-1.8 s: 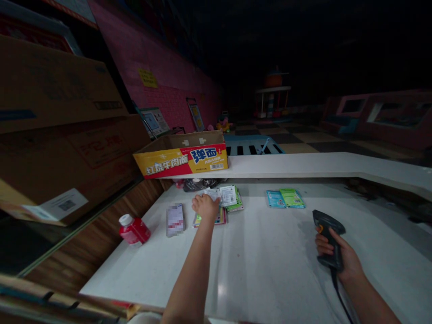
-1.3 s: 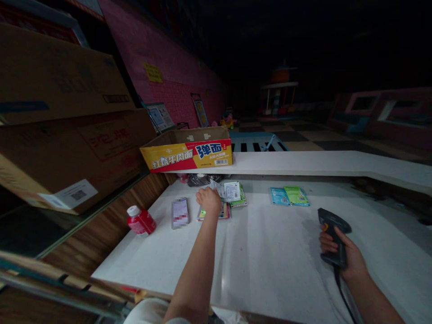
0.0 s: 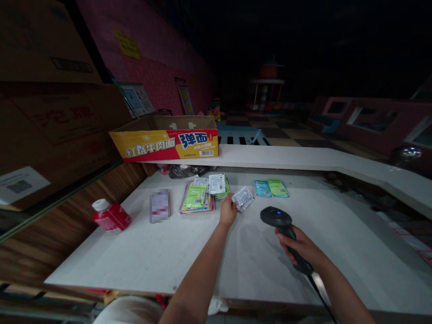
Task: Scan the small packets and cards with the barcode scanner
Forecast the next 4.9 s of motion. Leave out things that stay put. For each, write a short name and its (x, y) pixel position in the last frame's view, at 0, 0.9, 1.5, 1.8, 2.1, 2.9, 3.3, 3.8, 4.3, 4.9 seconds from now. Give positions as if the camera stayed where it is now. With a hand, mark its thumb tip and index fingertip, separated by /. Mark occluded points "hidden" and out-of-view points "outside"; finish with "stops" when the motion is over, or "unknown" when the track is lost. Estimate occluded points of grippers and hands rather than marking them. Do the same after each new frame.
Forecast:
black barcode scanner: (285, 230) (302, 222) (306, 219) (306, 218) (306, 219) (307, 221) (306, 221) (306, 221) (303, 223) (278, 235)
white sachet: (243, 199) (242, 197) (257, 186) (261, 184) stops
white sachet: (217, 184) (217, 184) (217, 184) (217, 184) (217, 184) (217, 184) (219, 180) (229, 180) (236, 206) (239, 209)
left hand: (237, 203)/(238, 198) (238, 203)/(236, 198) (259, 191)/(252, 191) (263, 188)/(258, 190) (260, 193)/(256, 195) (221, 184)/(213, 179) (222, 186)/(212, 178) (228, 185)/(226, 180) (237, 202)/(235, 198) (238, 205)/(237, 200)
right hand: (277, 235)/(277, 234) (297, 216)/(293, 218) (306, 212)/(299, 213) (305, 211)/(299, 213) (304, 211)/(299, 213) (304, 216)/(299, 216) (303, 215)/(299, 216) (303, 215)/(299, 215) (298, 217)/(295, 219) (273, 243)/(272, 239)

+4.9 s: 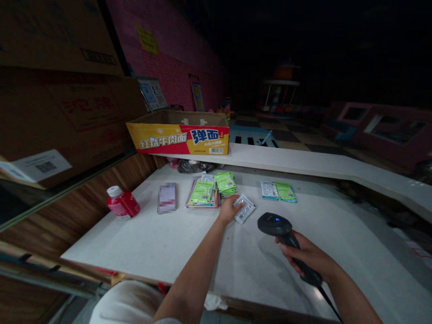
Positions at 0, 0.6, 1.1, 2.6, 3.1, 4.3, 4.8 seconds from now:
black barcode scanner: (284, 238) (292, 228) (310, 228) (308, 224) (310, 227) (309, 227) (307, 228)
white sachet: (244, 208) (243, 208) (243, 205) (282, 189) stops
green sachet: (225, 182) (225, 182) (225, 182) (225, 182) (225, 182) (228, 175) (240, 203)
left hand: (243, 204)/(242, 199) (242, 204)/(242, 199) (242, 199)/(240, 195) (277, 186)/(277, 188) (242, 180)/(242, 180) (228, 180)/(228, 171) (240, 196)/(233, 195)
right hand: (279, 245)/(277, 242) (286, 229)/(283, 228) (309, 221)/(302, 221) (308, 216)/(301, 218) (308, 220)/(302, 221) (307, 220)/(301, 221) (303, 221)/(297, 222)

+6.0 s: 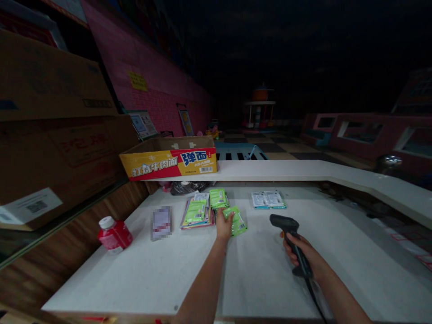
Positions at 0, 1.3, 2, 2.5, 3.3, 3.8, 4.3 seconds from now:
black barcode scanner: (290, 237) (295, 233) (297, 235) (299, 238) (297, 236) (281, 241) (278, 246)
green sachet: (196, 212) (196, 212) (196, 212) (197, 212) (233, 208) stops
right hand: (285, 234)/(282, 238) (293, 225)/(287, 229) (294, 229)/(292, 232) (295, 233)/(295, 235) (293, 231)/(290, 234) (273, 241)/(273, 241) (269, 245)/(271, 250)

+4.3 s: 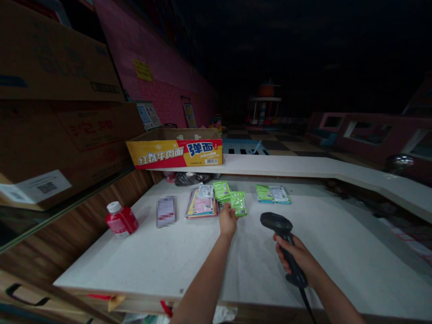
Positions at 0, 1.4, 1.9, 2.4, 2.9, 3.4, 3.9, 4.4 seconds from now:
black barcode scanner: (283, 238) (306, 225) (305, 225) (306, 226) (306, 229) (306, 229) (305, 230) (286, 236)
green sachet: (237, 203) (275, 186) (278, 190) stops
white sachet: (205, 192) (205, 192) (205, 192) (205, 192) (205, 190) (202, 184) (238, 210) (240, 212)
left hand: (236, 209)/(234, 208) (274, 190)/(273, 188) (272, 192)/(271, 190) (245, 186)/(247, 186) (209, 192)/(199, 190) (201, 185)/(198, 186) (236, 207)/(233, 210) (231, 209)/(233, 209)
right hand: (274, 236)/(276, 241) (304, 217)/(300, 222) (304, 216)/(299, 221) (303, 220)/(298, 222) (303, 223)/(299, 224) (302, 223)/(299, 223) (301, 223)/(297, 225) (278, 237)/(277, 238)

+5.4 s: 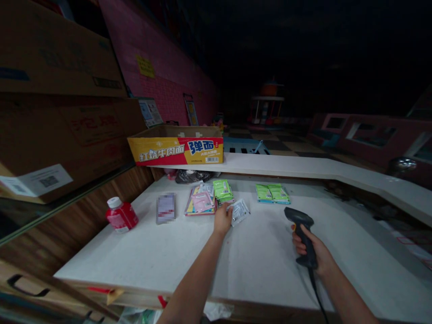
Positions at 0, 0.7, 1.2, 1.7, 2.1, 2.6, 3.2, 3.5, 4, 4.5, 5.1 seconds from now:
black barcode scanner: (302, 232) (303, 228) (302, 228) (303, 230) (305, 232) (305, 232) (305, 231) (302, 233) (287, 236) (293, 233) (306, 229)
white sachet: (238, 212) (259, 186) (262, 187) stops
pink sachet: (202, 202) (202, 202) (202, 202) (202, 202) (201, 201) (200, 201) (237, 196) (237, 200) (237, 200) (237, 200) (242, 198)
left hand: (232, 207)/(233, 207) (256, 189)/(253, 191) (257, 191)/(256, 192) (246, 192)/(248, 190) (211, 196)/(207, 192) (204, 202)/(193, 202) (237, 203)/(230, 205) (236, 204)/(230, 207) (234, 204)/(230, 206) (236, 203)/(231, 206) (241, 202)/(235, 205)
right hand: (298, 226)/(294, 229) (302, 221)/(297, 225) (302, 220)/(296, 223) (301, 222)/(297, 225) (301, 226)/(299, 228) (303, 227)/(300, 228) (302, 226)/(299, 228) (297, 227)/(294, 230) (277, 236)/(278, 239) (288, 230)/(285, 232) (306, 222)/(300, 225)

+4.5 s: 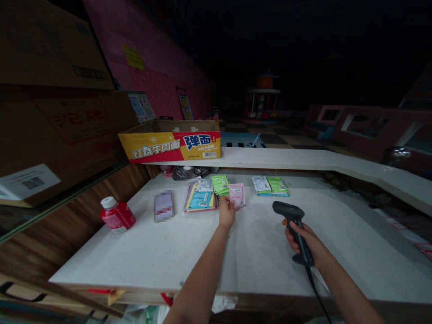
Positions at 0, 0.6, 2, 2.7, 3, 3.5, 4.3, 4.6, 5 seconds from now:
black barcode scanner: (294, 225) (306, 220) (302, 219) (303, 220) (303, 220) (303, 221) (291, 228) (288, 232) (297, 225)
pink sachet: (236, 194) (241, 193) (273, 183) stops
green sachet: (220, 184) (220, 184) (220, 184) (220, 184) (220, 183) (227, 178) (236, 201) stops
left hand: (235, 198)/(230, 201) (240, 197)/(235, 200) (256, 183)/(253, 182) (226, 178)/(219, 176) (223, 183)/(211, 182) (222, 178)/(220, 178) (231, 200)/(231, 201) stops
right hand: (288, 222)/(285, 224) (305, 213)/(299, 217) (301, 210)/(295, 214) (301, 213)/(297, 217) (301, 213)/(298, 217) (302, 213)/(297, 217) (284, 226)/(282, 229) (280, 230)/(278, 234) (292, 220)/(286, 224)

